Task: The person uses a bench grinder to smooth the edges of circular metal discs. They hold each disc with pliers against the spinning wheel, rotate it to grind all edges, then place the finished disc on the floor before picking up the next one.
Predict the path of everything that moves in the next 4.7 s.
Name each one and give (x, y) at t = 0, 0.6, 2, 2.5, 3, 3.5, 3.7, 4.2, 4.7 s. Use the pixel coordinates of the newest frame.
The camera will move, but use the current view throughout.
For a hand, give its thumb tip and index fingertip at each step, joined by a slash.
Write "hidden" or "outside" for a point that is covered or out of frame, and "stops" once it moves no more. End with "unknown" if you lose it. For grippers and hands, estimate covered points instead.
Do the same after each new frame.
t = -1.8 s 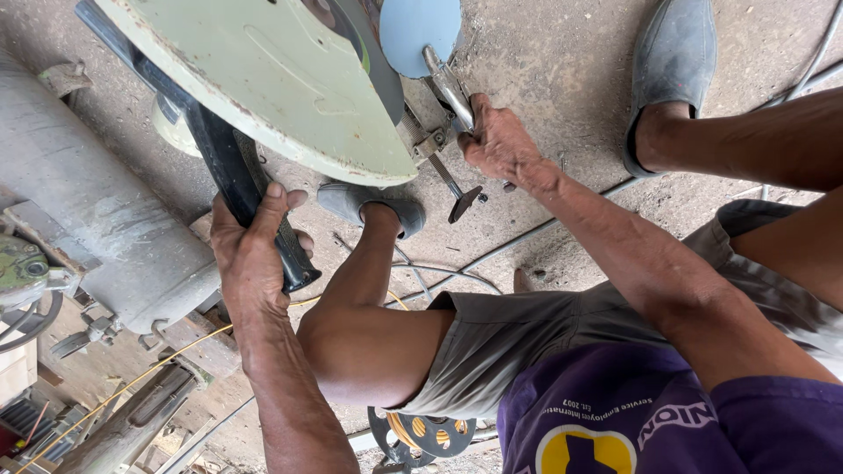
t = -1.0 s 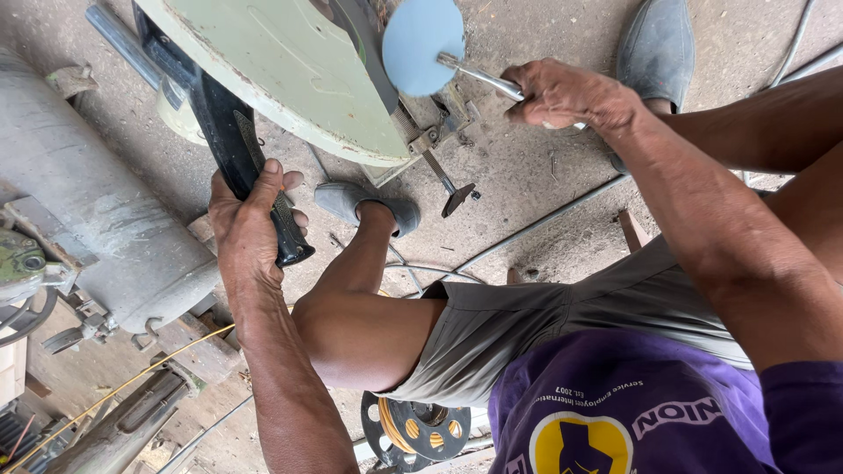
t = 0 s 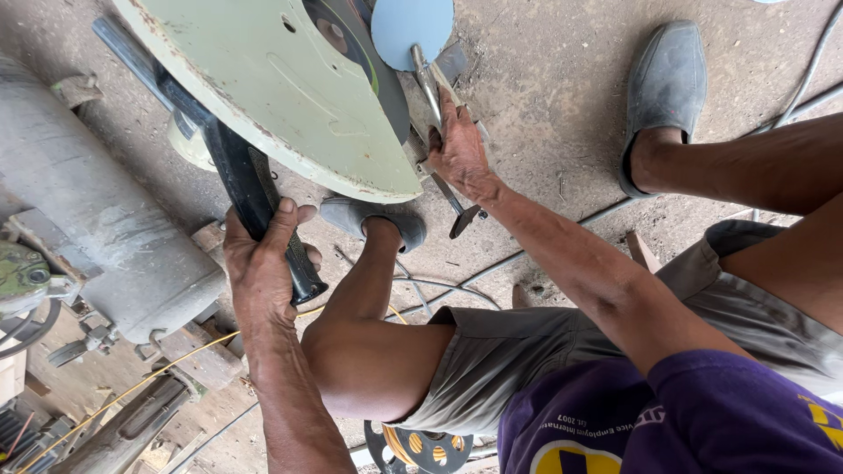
light blue metal disc: (412, 25) (417, 38) (436, 66) (412, 20) (411, 31) (418, 37) (418, 38) (421, 41) (429, 55)
steel locking pliers: (432, 95) (461, 94) (523, 76) (440, 90) (420, 106) (425, 109) (429, 109) (445, 114) (481, 117)
right hand: (437, 146)/(447, 85) (477, 126)/(462, 94) (540, 109)/(521, 75) (466, 132)/(459, 71) (430, 160)/(438, 92) (433, 166)/(442, 99) (444, 171)/(445, 102) (466, 169)/(455, 106) (506, 159)/(475, 101)

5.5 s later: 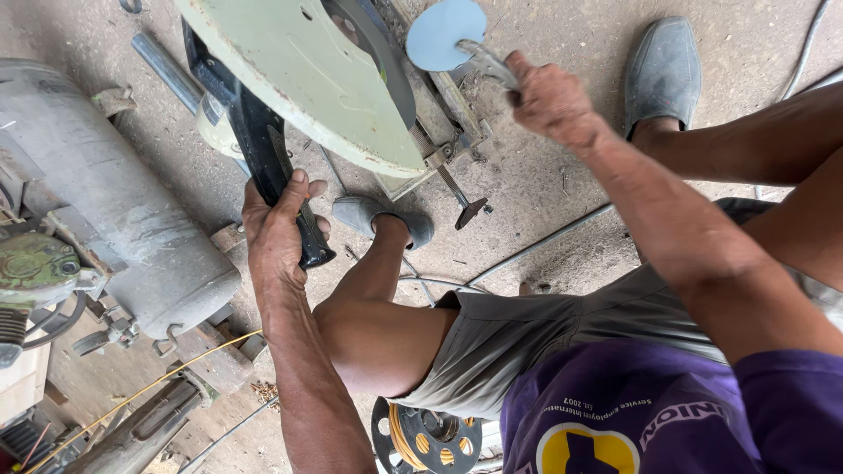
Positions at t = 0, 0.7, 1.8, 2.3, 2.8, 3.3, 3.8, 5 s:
light blue metal disc: (445, 34) (428, 45) (457, 9) (419, 28) (419, 37) (425, 44) (438, 54) (405, 19)
steel locking pliers: (501, 71) (490, 61) (480, 90) (437, 112) (451, 115) (469, 110) (512, 86) (444, 88)
right hand: (521, 97)/(517, 82) (524, 74)/(517, 62) (468, 117)/(472, 99) (432, 133)/(443, 123) (445, 124)/(450, 128) (486, 137)/(476, 121) (523, 113)/(521, 101) (448, 114)/(453, 93)

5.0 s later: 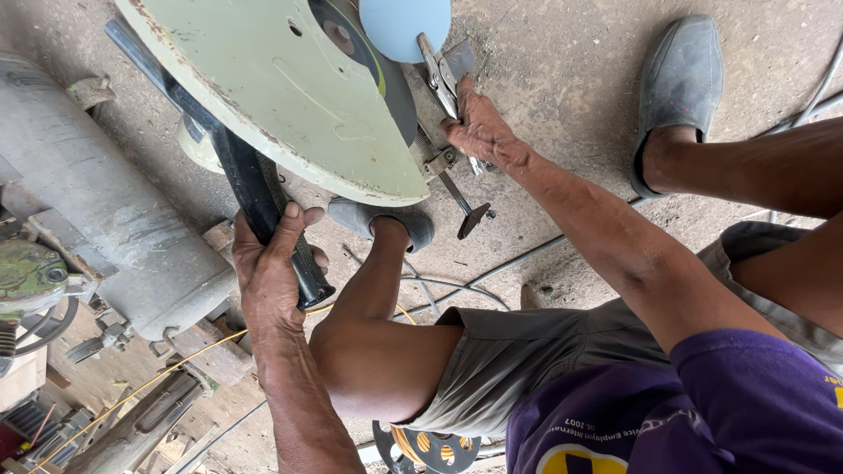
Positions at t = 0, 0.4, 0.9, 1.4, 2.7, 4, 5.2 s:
light blue metal disc: (404, 17) (420, 35) (430, 46) (431, 51) (426, 45) (444, 49) (430, 55)
steel locking pliers: (447, 92) (459, 108) (484, 109) (509, 84) (508, 46) (526, 35) (497, 31)
right hand: (451, 120)/(456, 98) (469, 135)/(470, 117) (500, 138)/(490, 119) (525, 105)/(518, 87) (533, 66)/(534, 46) (553, 61)/(549, 39) (541, 66)/(542, 48)

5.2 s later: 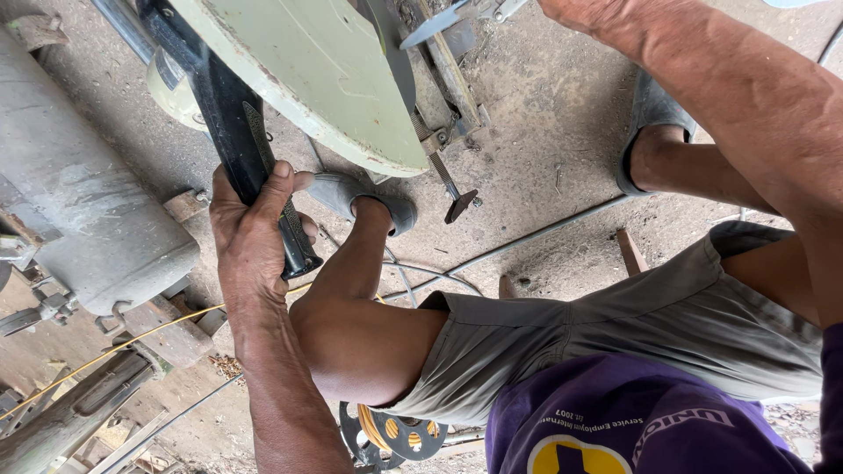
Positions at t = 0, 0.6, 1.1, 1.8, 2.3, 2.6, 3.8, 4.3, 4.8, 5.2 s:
light blue metal disc: (435, 24) (442, 18) (441, 31) outside outside outside hidden (440, 25) outside outside
steel locking pliers: (507, 7) (517, 6) (518, 8) outside outside (550, 1) hidden outside outside outside
right hand: (548, 48)/(550, 29) (551, 39)/(554, 25) (555, 29)/(558, 18) (555, 10)/outside outside (553, 37)/(554, 1) unknown

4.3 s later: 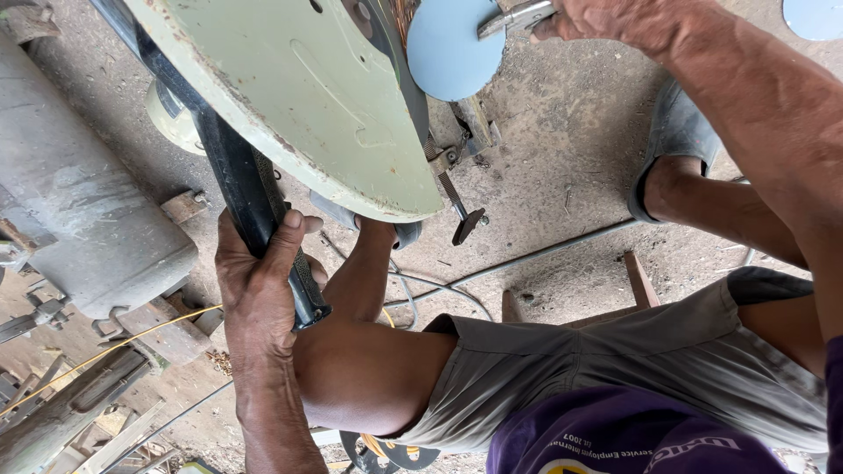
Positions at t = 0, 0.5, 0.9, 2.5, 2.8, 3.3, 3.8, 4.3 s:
light blue metal disc: (456, 46) (440, 2) (445, 14) (445, 25) (452, 26) (462, 28) (472, 31) outside
steel locking pliers: (529, 15) outside outside (483, 8) (503, 7) (533, 7) (564, 6) outside
right hand: (539, 16)/outside outside (499, 3)/(506, 5) (544, 33)/(555, 17) unknown

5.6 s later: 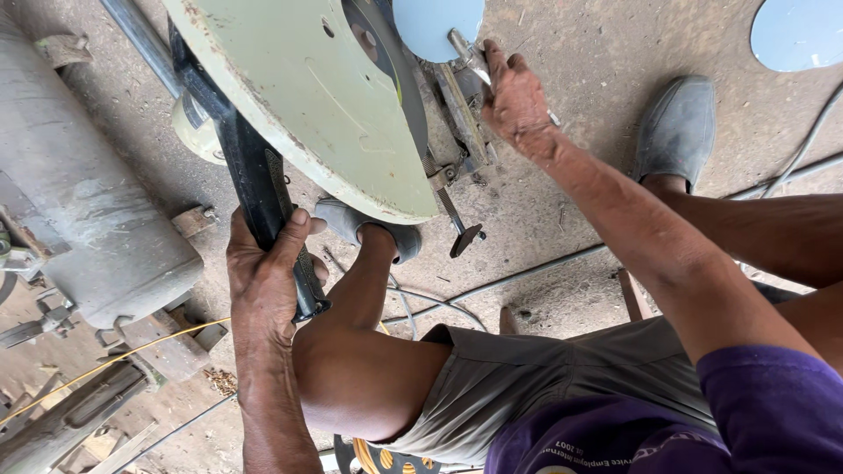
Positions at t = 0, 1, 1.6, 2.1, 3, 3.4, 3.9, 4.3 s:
light blue metal disc: (439, 16) (440, 40) (451, 67) (459, 85) (450, 62) (463, 95) outside (445, 39)
steel locking pliers: (485, 71) (479, 92) (518, 81) (531, 66) (513, 24) (514, 48) (517, 70) (472, 120)
left hand: (304, 209)/(285, 198) (305, 208)/(285, 199) (306, 209)/(285, 200) (307, 212)/(280, 198) (308, 208)/(276, 209) stops
right hand: (491, 85)/(494, 41) (484, 108)/(484, 79) (521, 102)/(510, 85) (543, 73)/(536, 68) (524, 27)/(523, 18) (529, 37)/(529, 25) (492, 74)/(508, 46) (455, 125)/(465, 108)

